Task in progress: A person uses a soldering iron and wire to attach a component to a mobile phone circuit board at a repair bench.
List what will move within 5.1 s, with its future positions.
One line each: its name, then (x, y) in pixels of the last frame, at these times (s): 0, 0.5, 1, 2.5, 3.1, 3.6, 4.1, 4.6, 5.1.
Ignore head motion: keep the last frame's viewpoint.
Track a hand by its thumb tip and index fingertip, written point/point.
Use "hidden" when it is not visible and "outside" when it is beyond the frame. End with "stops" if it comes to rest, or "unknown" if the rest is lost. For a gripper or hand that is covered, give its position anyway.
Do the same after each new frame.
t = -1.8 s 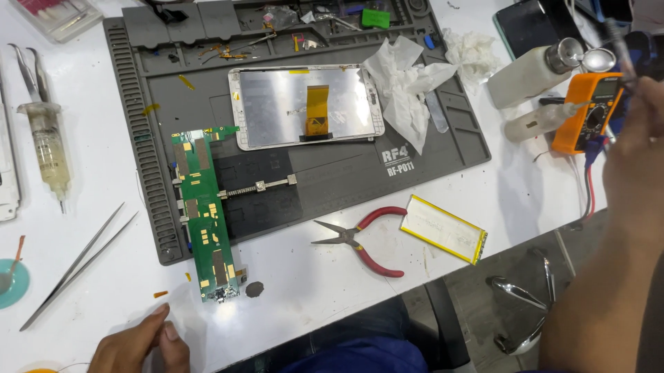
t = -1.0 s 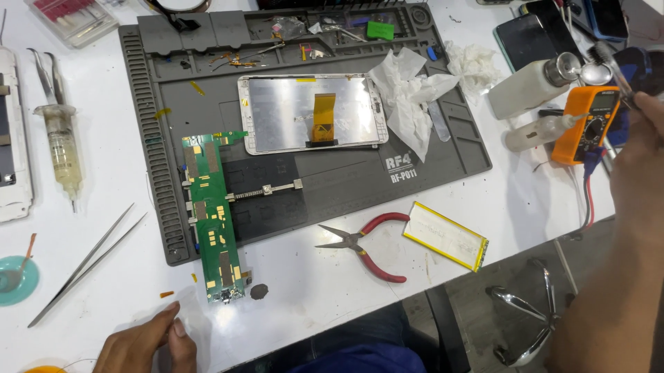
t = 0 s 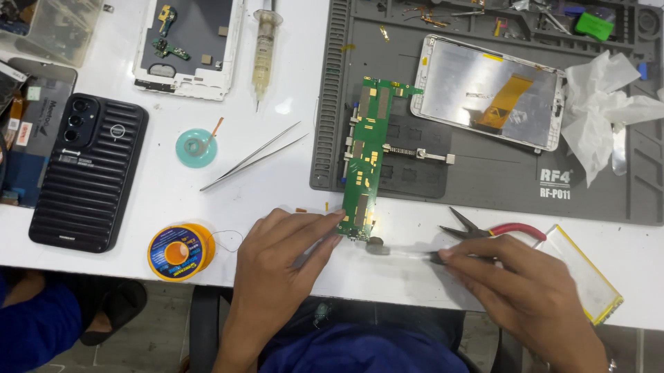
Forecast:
clear-handled toothbrush: (436, 257) (428, 267) (429, 263) (427, 251) (424, 250) (432, 244) (430, 253) (424, 265) (428, 266)
right hand: (455, 270)/(441, 256) (452, 271)/(439, 260) (457, 267)/(441, 257) (445, 264)/(446, 258) (445, 264)/(444, 255) (444, 265)/(445, 258) (442, 264)/(442, 256) (441, 267)/(442, 262) (447, 270)/(447, 262)

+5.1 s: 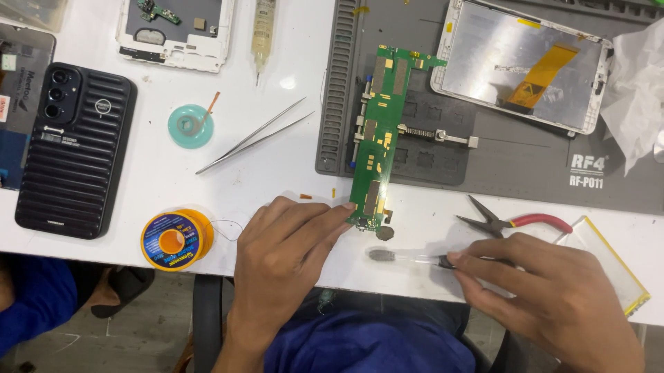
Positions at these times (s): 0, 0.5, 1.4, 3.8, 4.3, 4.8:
right hand: (463, 267)/(464, 258) (463, 270)/(461, 261) (465, 264)/(462, 256) outside (480, 273)/(468, 261) (467, 275)/(452, 259)

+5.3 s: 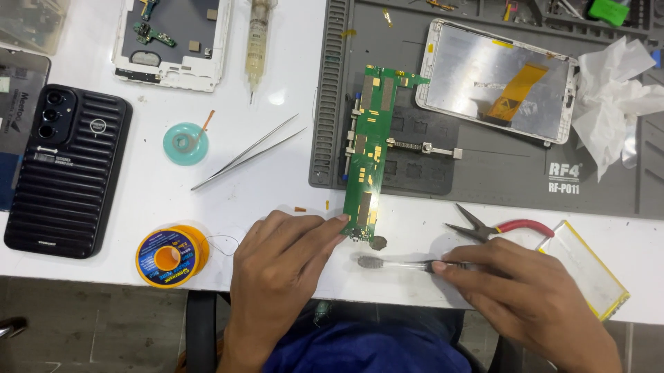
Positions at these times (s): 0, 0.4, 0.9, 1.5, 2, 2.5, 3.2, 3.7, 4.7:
clear-handled toothbrush: (428, 266) (438, 249) outside outside hidden hidden hidden hidden hidden
left hand: (340, 229)/(345, 217) (339, 230)/(343, 219) (338, 235)/(342, 226) (346, 238)/(338, 213) (349, 229)/(341, 201) (340, 226)/(339, 208) stops
right hand: (465, 283)/(442, 266) (467, 267)/(447, 257) (653, 270)/outside (646, 261)/(636, 271) (432, 227)/(431, 227) (414, 234)/(416, 234) (406, 241)/(407, 240) (405, 245)/(407, 238) (402, 239)/(405, 232)

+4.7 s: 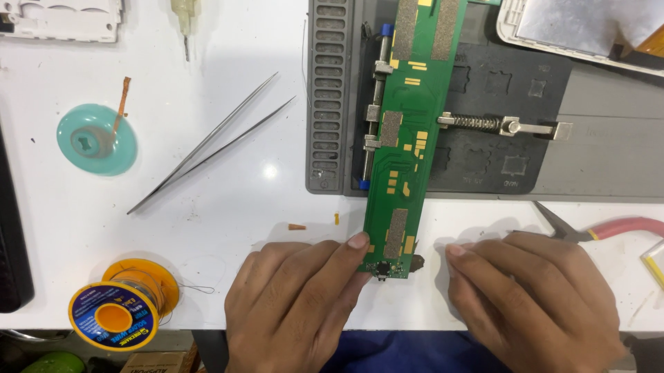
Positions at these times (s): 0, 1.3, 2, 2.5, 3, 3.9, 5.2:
left hand: (365, 265)/(358, 240) (367, 262)/(347, 235) (373, 276)/(335, 229) (376, 281)/(330, 221) (388, 289)/(329, 216) (390, 289)/(331, 214) (386, 282)/(330, 220)
right hand: (449, 258)/(456, 251) (410, 281)/(421, 257) (423, 293)/(422, 263) (422, 290)/(417, 266) (422, 288)/(417, 265) (429, 282)/(415, 267) (413, 282)/(409, 270)

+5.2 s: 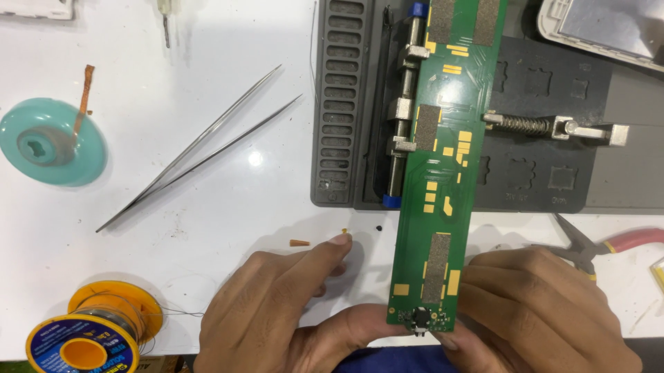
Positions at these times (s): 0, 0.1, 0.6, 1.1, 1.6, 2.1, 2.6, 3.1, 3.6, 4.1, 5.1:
left hand: (403, 312)/(338, 241) (401, 312)/(339, 240) (411, 314)/(342, 239) (409, 314)/(341, 239) (410, 313)/(342, 238) (413, 315)/(341, 237) (422, 322)/(337, 230) (418, 327)/(343, 230) (414, 323)/(344, 232) (412, 313)/(344, 234) (403, 306)/(341, 237)
right hand: (436, 315)/(427, 296) (437, 315)/(429, 296) (437, 316)/(428, 296) (433, 312)/(430, 296) (433, 320)/(429, 296) (436, 317)/(430, 301) (475, 324)/(444, 299) (471, 329)/(447, 296) (460, 323)/(448, 296) (441, 311)/(437, 291) (439, 306)/(430, 291)

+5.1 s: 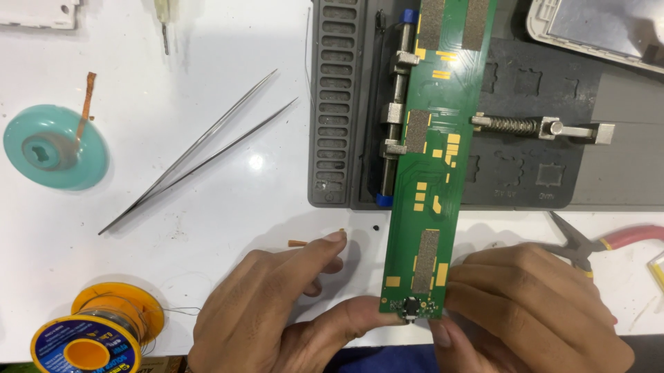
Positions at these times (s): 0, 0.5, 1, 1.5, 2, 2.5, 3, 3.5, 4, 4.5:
left hand: (398, 305)/(337, 238) (399, 304)/(335, 237) (399, 303)/(338, 239) (399, 304)/(338, 239) (401, 307)/(340, 240) (401, 307)/(341, 240) (406, 311)/(341, 243) (409, 316)/(341, 243) stops
right hand: (433, 304)/(425, 290) (442, 299)/(427, 296) (441, 302)/(427, 299) (442, 300)/(429, 297) (443, 302)/(432, 300) (443, 304)/(434, 304) (448, 307)/(439, 306) (450, 320)/(440, 311) (455, 326)/(442, 312) (455, 329)/(446, 304)

